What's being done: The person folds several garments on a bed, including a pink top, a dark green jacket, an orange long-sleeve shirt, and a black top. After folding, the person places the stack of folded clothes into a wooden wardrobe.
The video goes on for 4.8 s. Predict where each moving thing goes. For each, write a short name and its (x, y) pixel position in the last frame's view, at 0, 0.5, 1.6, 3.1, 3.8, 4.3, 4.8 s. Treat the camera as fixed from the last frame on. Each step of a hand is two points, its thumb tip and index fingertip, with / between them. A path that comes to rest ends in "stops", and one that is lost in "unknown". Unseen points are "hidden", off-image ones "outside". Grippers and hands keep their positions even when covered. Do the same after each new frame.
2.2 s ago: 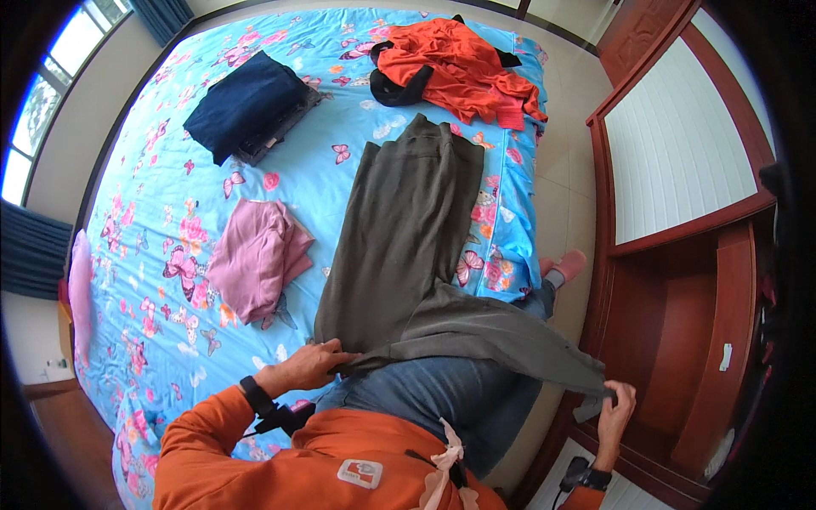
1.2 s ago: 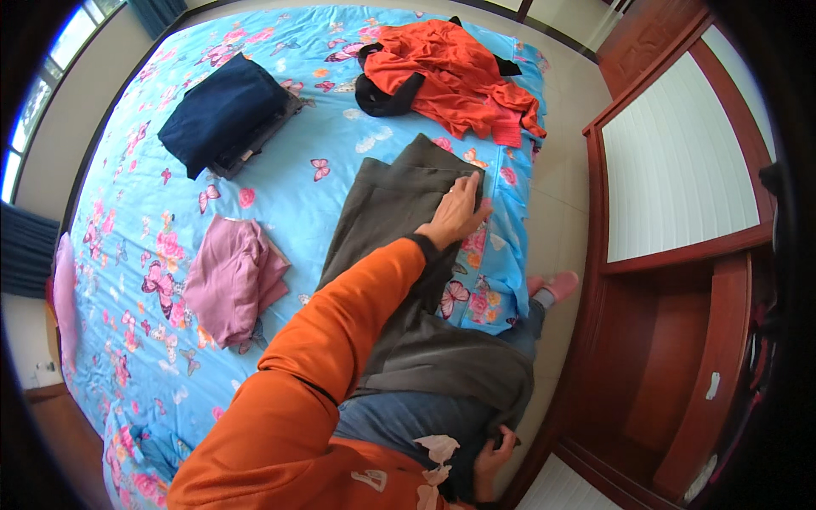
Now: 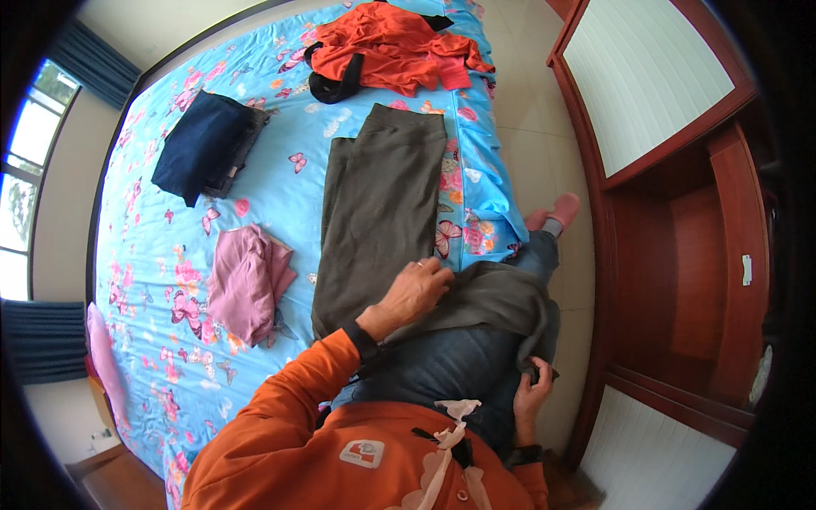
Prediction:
dark green long-sleeve top: (380, 236) (376, 246) (388, 231) (382, 230) (380, 245) (396, 292) (393, 209)
left hand: (444, 288)/(446, 279) (459, 310)/(459, 270) (424, 341)/(419, 338) (388, 327)/(399, 321) (372, 357)/(365, 364) (347, 390)/(337, 359) (314, 227)/(312, 220)
right hand: (529, 374)/(533, 359) (666, 356)/(676, 334) (489, 161)/(479, 153) (426, 257)/(419, 239) (406, 334)/(376, 310) (417, 392)/(393, 376) (443, 226)/(467, 205)

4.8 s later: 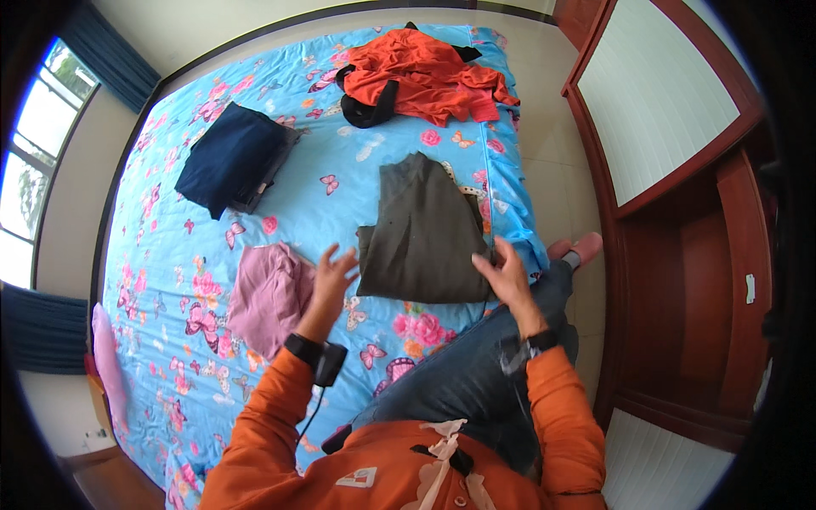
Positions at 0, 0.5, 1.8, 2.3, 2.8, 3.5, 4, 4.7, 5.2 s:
dark green long-sleeve top: (426, 236) (431, 244) (481, 328) (343, 313) (271, 303) (281, 297) stops
orange long-sleeve shirt: (423, 75) (423, 75) (423, 75) (423, 75) (423, 75) (423, 75) (423, 75) (449, 204) (447, 240)
left hand: (348, 250)/(343, 243) (379, 292)/(385, 294) (429, 295)/(445, 276) (285, 324)/(306, 312) (245, 335)/(256, 325) (248, 332)/(255, 326) (392, 179)/(389, 164) (436, 313)/(431, 297) (424, 275)/(395, 254)
right hand: (473, 254)/(494, 234) (503, 276)/(521, 265) (500, 342)/(490, 315) (444, 330)/(436, 299) (489, 314)/(479, 303) (480, 314)/(473, 302) (495, 291)/(507, 259) (499, 285)/(505, 259) (504, 286)/(510, 253)

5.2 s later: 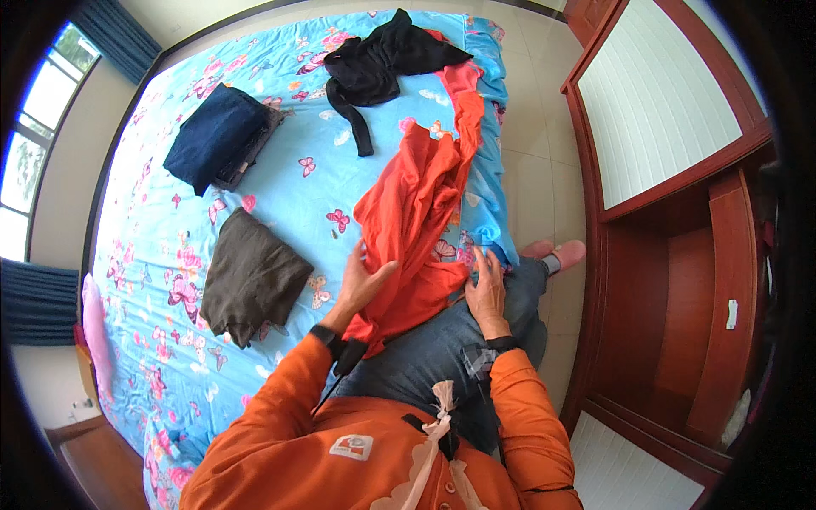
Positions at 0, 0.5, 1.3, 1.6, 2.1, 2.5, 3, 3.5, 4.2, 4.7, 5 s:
orange long-sleeve shirt: (411, 229) (394, 242) (412, 239) (597, 308) (631, 435) (727, 431) hidden (764, 344) (736, 343) (716, 380) (723, 399)
left hand: (389, 261)/(365, 238) (303, 274)/(316, 288) (406, 185)/(413, 181) (590, 386)/(612, 334) (642, 387)/(664, 331) (761, 370)/(768, 339) unknown
right hand: (470, 278)/(477, 246) (454, 303)/(454, 299) (523, 360)/(525, 347) (587, 357)/(619, 309) (681, 406)/(686, 367) unknown

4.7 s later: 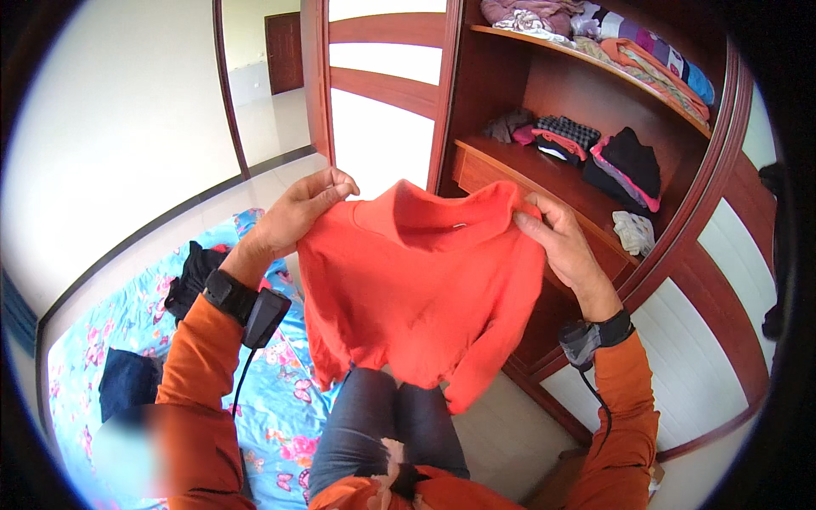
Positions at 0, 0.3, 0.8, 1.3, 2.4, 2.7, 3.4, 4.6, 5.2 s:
orange long-sleeve shirt: (414, 293) (431, 292) (431, 283) (418, 260) (403, 329) (365, 360) (370, 393) (357, 398) (366, 403)
left hand: (346, 183)/(358, 193) (376, 233)/(384, 215) (368, 214)/(375, 225) (322, 166)/(333, 171) (323, 243)/(327, 240) (350, 363)/(364, 345) (330, 433)/(331, 400) (322, 421)/(323, 405) (369, 388)/(371, 385)
right hand: (516, 215)/(503, 207) (533, 200)/(515, 198) (543, 197)/(527, 194) (568, 183)/(545, 179) (426, 309)/(426, 311) (354, 392)/(354, 383) (391, 412)/(387, 402) (386, 416)/(384, 402) (405, 422)/(402, 411)

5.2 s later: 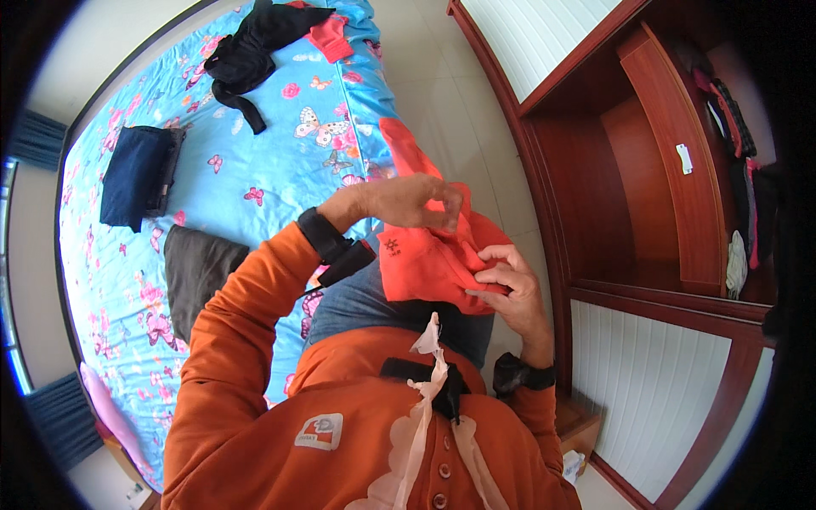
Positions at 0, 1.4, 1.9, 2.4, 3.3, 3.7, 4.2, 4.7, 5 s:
orange long-sleeve shirt: (436, 249) (468, 248) (451, 252) (449, 244) (556, 88) (411, 232) (422, 226) (412, 228) (396, 215)
left hand: (451, 231)/(453, 227) (446, 275)/(448, 271) (391, 272)/(410, 259) (394, 281)/(391, 250) outside (334, 304)/(344, 271) (370, 288)/(385, 273) (279, 275)/(290, 261) (243, 245)/(246, 229)
right hand: (471, 294)/(476, 280) (448, 296)/(460, 284) (463, 268)/(476, 256) (463, 265)/(476, 252) (614, 125)/(623, 111) (396, 282)/(395, 274) (442, 269)/(432, 255) (494, 216)/(495, 209) (511, 161)/(512, 150)

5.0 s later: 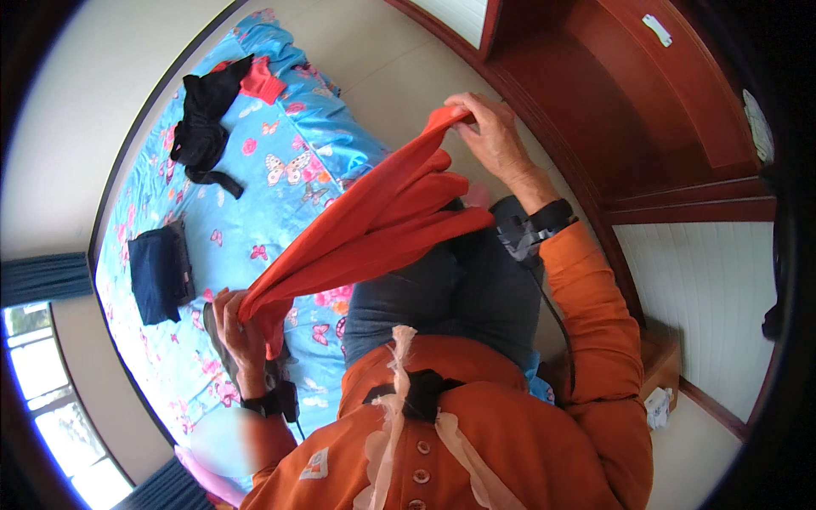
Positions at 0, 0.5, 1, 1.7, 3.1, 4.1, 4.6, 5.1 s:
orange long-sleeve shirt: (363, 229) (373, 234) (366, 235) (199, 85) (288, 277) (287, 285) (277, 284) (263, 286)
left hand: (248, 308)/(245, 294) (252, 308)/(252, 291) (255, 309)/(254, 288) (89, 81)/(87, 64) (244, 208)/(244, 214) (232, 187)/(222, 177) (235, 241)/(231, 239) (229, 247)/(229, 255)
right hand: (464, 119)/(458, 108) (469, 252)/(474, 216) (495, 225)/(488, 215) outside (450, 204)/(441, 193) (438, 221)/(430, 208) (433, 227)/(423, 216) (455, 267)/(462, 268)

